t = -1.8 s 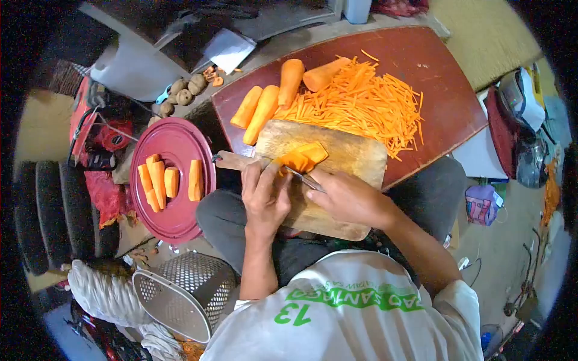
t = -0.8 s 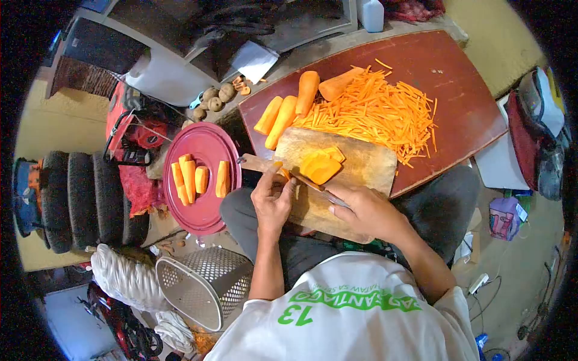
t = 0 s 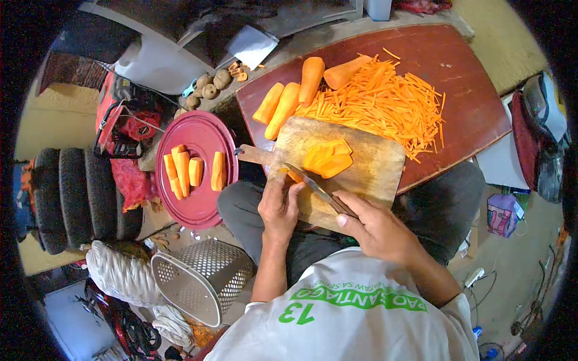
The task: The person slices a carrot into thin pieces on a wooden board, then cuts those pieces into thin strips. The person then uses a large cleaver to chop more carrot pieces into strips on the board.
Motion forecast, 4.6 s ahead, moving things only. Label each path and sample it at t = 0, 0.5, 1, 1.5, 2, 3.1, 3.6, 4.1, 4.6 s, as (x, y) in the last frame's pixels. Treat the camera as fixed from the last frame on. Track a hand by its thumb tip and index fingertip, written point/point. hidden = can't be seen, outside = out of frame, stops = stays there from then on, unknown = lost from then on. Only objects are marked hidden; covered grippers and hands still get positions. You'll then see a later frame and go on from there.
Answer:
cleaver with wooden handle: (320, 190) (312, 194) (310, 188) (308, 188) (335, 173) (373, 151) (378, 154) stops
left hand: (297, 182)/(285, 170) (290, 185)/(284, 173) (290, 180)/(280, 174) (290, 181)/(283, 175) (285, 180)/(278, 169) (294, 117)/(296, 103) (298, 123)/(298, 103) (295, 122)/(296, 103) (295, 123)/(297, 108)
right hand: (337, 218)/(333, 192) (332, 221)/(326, 191) (325, 214)/(324, 194) (323, 208)/(325, 196) (354, 205)/(350, 184) (378, 186)/(375, 162) (416, 167)/(423, 135) (462, 164)/(473, 150) (462, 166)/(472, 145)

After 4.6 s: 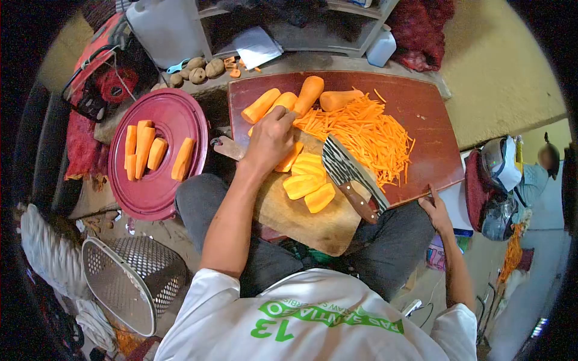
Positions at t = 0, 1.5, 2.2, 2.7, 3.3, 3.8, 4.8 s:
left hand: (289, 129)/(297, 115) (292, 142)/(293, 135) (295, 142)/(295, 136) (297, 141)/(295, 133) (294, 141)/(294, 135) (289, 142)/(296, 133) unknown
right hand: (420, 201)/(429, 185) (420, 200)/(426, 186) (421, 200)/(428, 187) (421, 199)/(427, 187) (421, 199)/(427, 188) (422, 198)/(426, 190) outside

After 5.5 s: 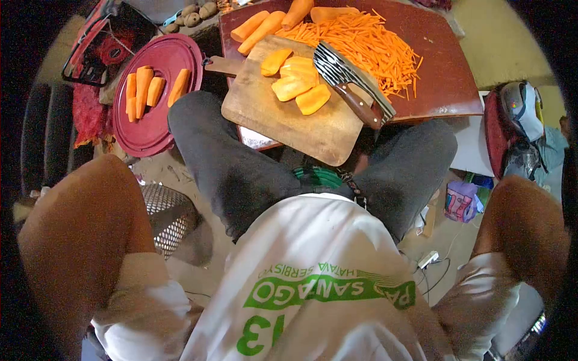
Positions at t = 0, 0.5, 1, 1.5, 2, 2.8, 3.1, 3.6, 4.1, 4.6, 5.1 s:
cleaver with wooden handle: (352, 82) (352, 82) (352, 82) (352, 82) (346, 78) (366, 109) (367, 122) (369, 123) (338, 113) (341, 126) (325, 112)
stack of carrot slices: (295, 77) (295, 77) (295, 77) (295, 77) (296, 78) (300, 77) (305, 75) (298, 56) stops

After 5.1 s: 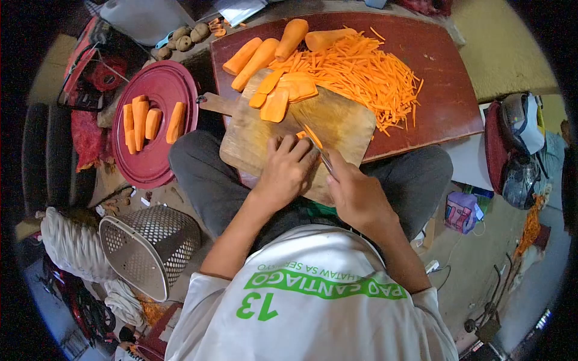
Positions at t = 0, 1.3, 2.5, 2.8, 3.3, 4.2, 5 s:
cleaver with wooden handle: (322, 155) (318, 156) (320, 160) (314, 153) (314, 149) (310, 149) (323, 171)
right hand: (331, 182)/(332, 151) (327, 182)/(328, 156) (334, 191)/(332, 165) (324, 182)/(324, 158) (329, 181)/(328, 156) (323, 182)/(324, 157) (334, 200)/(335, 177)

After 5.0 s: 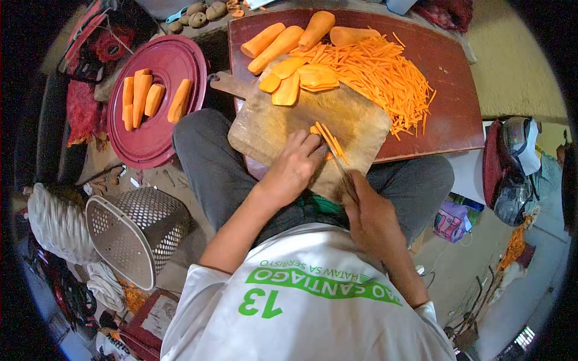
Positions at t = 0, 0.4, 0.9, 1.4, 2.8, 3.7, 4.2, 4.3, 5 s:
cleaver with wooden handle: (340, 168) (343, 175) (339, 169) (336, 164) (337, 169) (339, 171) (330, 161) (323, 145) (337, 171)
right hand: (348, 198)/(350, 175) (348, 201)/(353, 181) (348, 202)/(349, 176) (346, 194)/(346, 171) (347, 201)/(348, 177) (349, 202)/(351, 180) (340, 189)/(341, 166) (334, 177)/(334, 155) (347, 201)/(350, 176)

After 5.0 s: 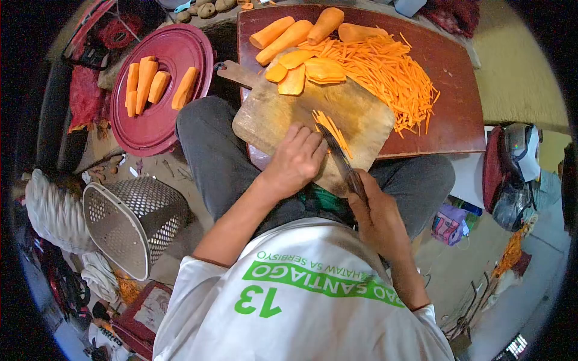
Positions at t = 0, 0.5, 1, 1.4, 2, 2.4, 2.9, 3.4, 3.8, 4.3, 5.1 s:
cleaver with wooden handle: (341, 162) (336, 154) (329, 145) (329, 141) (353, 149) (330, 167) (348, 141) (400, 84) (395, 92) (399, 109) (389, 125)
stack of carrot slices: (312, 72) (312, 72) (312, 72) (312, 72) (312, 72) (312, 72) (312, 72) (312, 72) (312, 72) (312, 72) (330, 65)
flat carrot slice: (331, 134) (331, 133) (331, 132) (331, 129) (332, 138) (331, 138) (333, 120) hidden hidden hidden hidden
left hand: (319, 157)/(322, 142) (318, 159)/(320, 146) (315, 161)/(321, 146) (317, 158)/(319, 148) (310, 146)/(315, 136) (302, 126)/(303, 117) (306, 127)/(303, 120) (309, 134)/(310, 126) (335, 113)/(331, 101) (389, 75)/(381, 55) (330, 74)/(326, 56)
right hand: (351, 193)/(354, 169) (348, 189)/(347, 169) (338, 176)/(339, 156) (339, 173)/(338, 153) (362, 183)/(365, 156) (348, 207)/(348, 178) (373, 175)/(371, 154) (415, 108)/(416, 90) (411, 126)/(411, 102) (408, 140)/(406, 115) (397, 155)/(400, 127)

